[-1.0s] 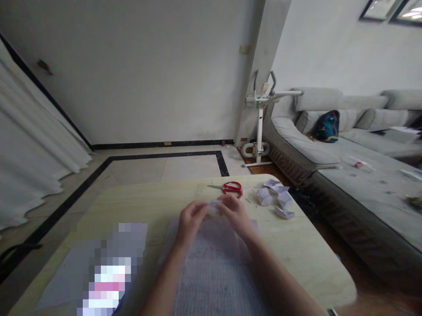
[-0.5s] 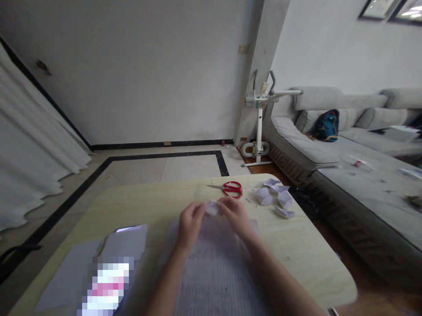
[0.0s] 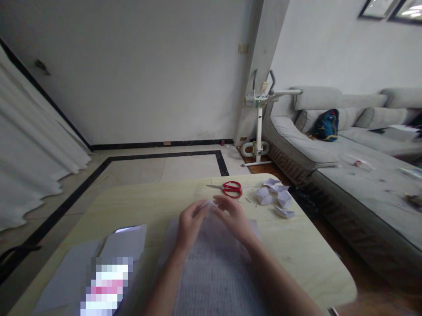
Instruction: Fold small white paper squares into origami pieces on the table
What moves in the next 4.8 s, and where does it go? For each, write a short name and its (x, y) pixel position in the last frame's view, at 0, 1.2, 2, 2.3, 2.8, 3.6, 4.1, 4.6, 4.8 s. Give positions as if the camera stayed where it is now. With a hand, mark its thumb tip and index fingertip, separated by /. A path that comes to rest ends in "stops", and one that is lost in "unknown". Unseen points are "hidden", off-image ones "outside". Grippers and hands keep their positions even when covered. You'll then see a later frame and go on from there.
left hand: (208, 206)/(209, 202) (208, 205)/(210, 205) (208, 205)/(210, 205) (208, 205)/(208, 206) (208, 206)/(210, 207) (212, 207)/(212, 209) (214, 211)/(214, 215) (208, 207)/(208, 211) (207, 206)/(208, 213)
right hand: (213, 208)/(213, 200) (218, 202)/(215, 205) (214, 205)/(212, 209) (214, 207)/(211, 210) (215, 206)/(213, 211) (216, 204)/(215, 209) (215, 206)/(217, 214) stops

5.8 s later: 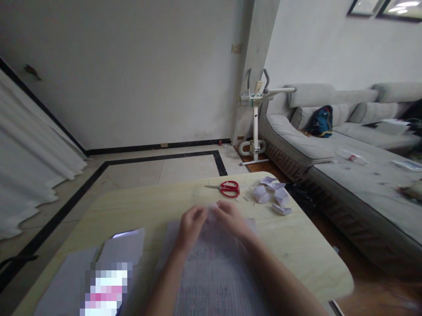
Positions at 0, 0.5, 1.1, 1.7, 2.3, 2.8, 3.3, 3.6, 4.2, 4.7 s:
left hand: (209, 209)/(209, 216) (214, 212)/(215, 216) (209, 210)/(208, 202) (208, 209)/(207, 210) (209, 208)/(209, 209) (206, 208)/(208, 207) (206, 207)/(209, 208) (209, 208)/(206, 204) (213, 209)/(215, 210) (211, 209)/(215, 212)
right hand: (212, 206)/(216, 216) (215, 203)/(220, 213) (214, 203)/(215, 212) (216, 204)/(213, 199) (213, 207)/(214, 209) (214, 209)/(215, 210) (217, 208)/(216, 208) (216, 204)/(213, 200) (213, 205)/(213, 206) (213, 207)/(211, 209)

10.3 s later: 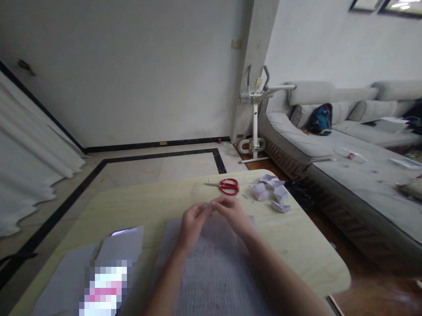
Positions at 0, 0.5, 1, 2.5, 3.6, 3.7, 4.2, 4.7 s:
left hand: (212, 207)/(212, 207) (213, 207)/(215, 212) (208, 205)/(210, 208) (210, 209)/(210, 220) (209, 204)/(212, 206) (210, 205)/(211, 202) (212, 207)/(210, 198) (211, 206)/(213, 200)

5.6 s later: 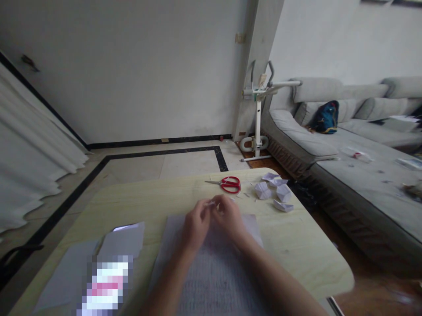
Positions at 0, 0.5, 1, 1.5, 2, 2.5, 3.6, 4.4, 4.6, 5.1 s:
left hand: (210, 207)/(213, 202) (208, 208)/(209, 203) (204, 206)/(205, 202) (207, 205)/(210, 213) (210, 203)/(213, 206) (210, 204)/(211, 205) (213, 210)/(215, 211) (208, 206)/(210, 205) (209, 206)/(210, 204) (210, 207)/(212, 209)

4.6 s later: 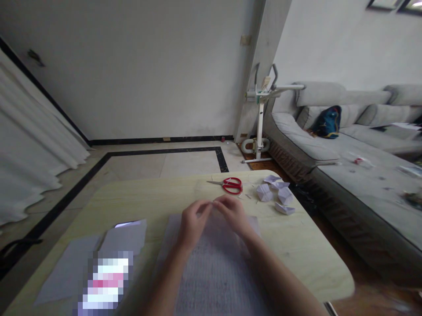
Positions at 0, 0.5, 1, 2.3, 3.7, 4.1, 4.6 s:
left hand: (212, 205)/(212, 204) (212, 207)/(214, 209) (218, 208)/(215, 217) (208, 203)/(211, 208) (209, 204)/(212, 205) stops

